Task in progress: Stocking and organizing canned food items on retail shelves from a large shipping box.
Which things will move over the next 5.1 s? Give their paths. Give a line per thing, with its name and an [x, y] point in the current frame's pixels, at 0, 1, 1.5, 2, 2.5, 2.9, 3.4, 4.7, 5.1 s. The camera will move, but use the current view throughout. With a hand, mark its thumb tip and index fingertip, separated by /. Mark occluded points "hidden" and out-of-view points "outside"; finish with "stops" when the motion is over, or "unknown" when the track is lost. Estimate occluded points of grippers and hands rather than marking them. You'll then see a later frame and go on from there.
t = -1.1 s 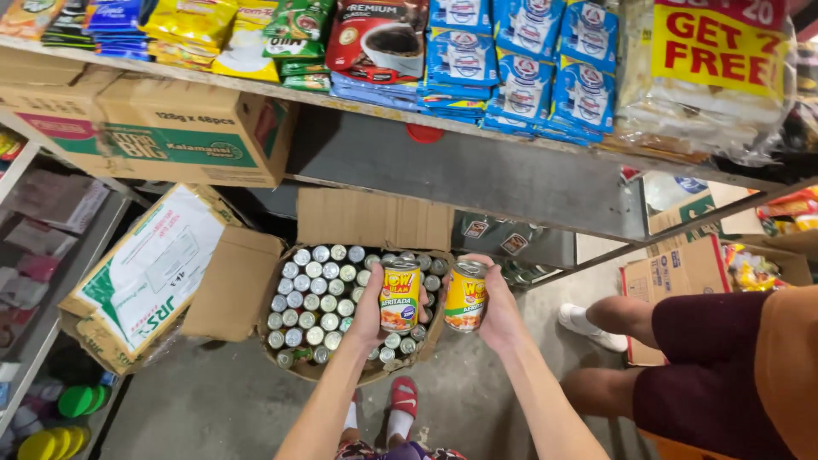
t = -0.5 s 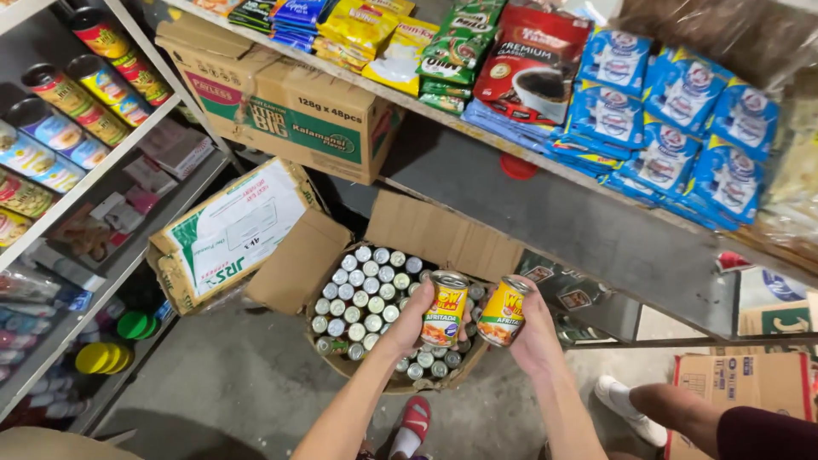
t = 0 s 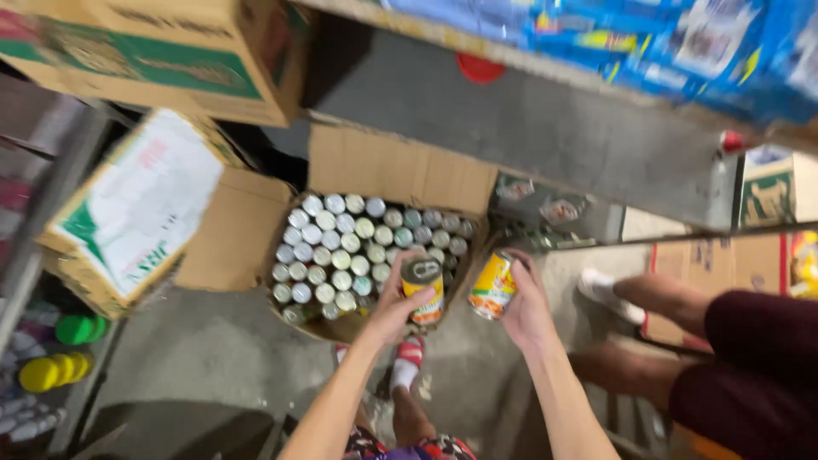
yellow Wow Ulam mechado can: [423, 289] [421, 284] [421, 286] [429, 289] [428, 296] [444, 288] [448, 281] [444, 272] [442, 273]
yellow Wow Ulam afritada can: [495, 285] [458, 262] stops
left hand: [433, 293]/[423, 258] [430, 299]/[422, 272] [430, 302]/[423, 274] [437, 305]/[432, 279] [437, 312]/[431, 286] [441, 305]/[441, 277] [445, 294]/[442, 267] [449, 305]/[438, 284] [430, 304]/[419, 287]
right hand: [520, 263]/[508, 251] [456, 272]/[463, 252] [457, 269]/[457, 253] [454, 262]/[453, 255] [461, 273]/[460, 256] [443, 292]/[449, 276] [443, 290]/[453, 270] [445, 283]/[450, 271] [446, 292]/[452, 275]

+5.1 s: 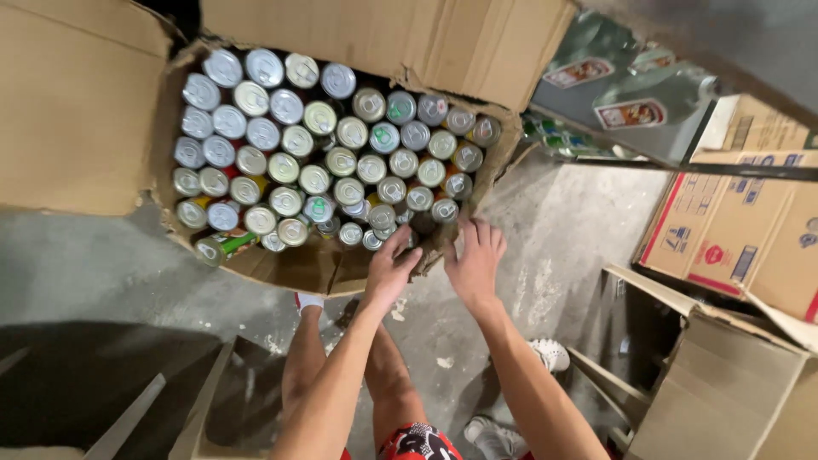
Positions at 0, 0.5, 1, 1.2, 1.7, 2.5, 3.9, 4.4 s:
left hand: [420, 251]/[405, 224] [267, 273]/[280, 229] outside unknown
right hand: [447, 241]/[460, 217] [353, 258]/[360, 224] outside unknown

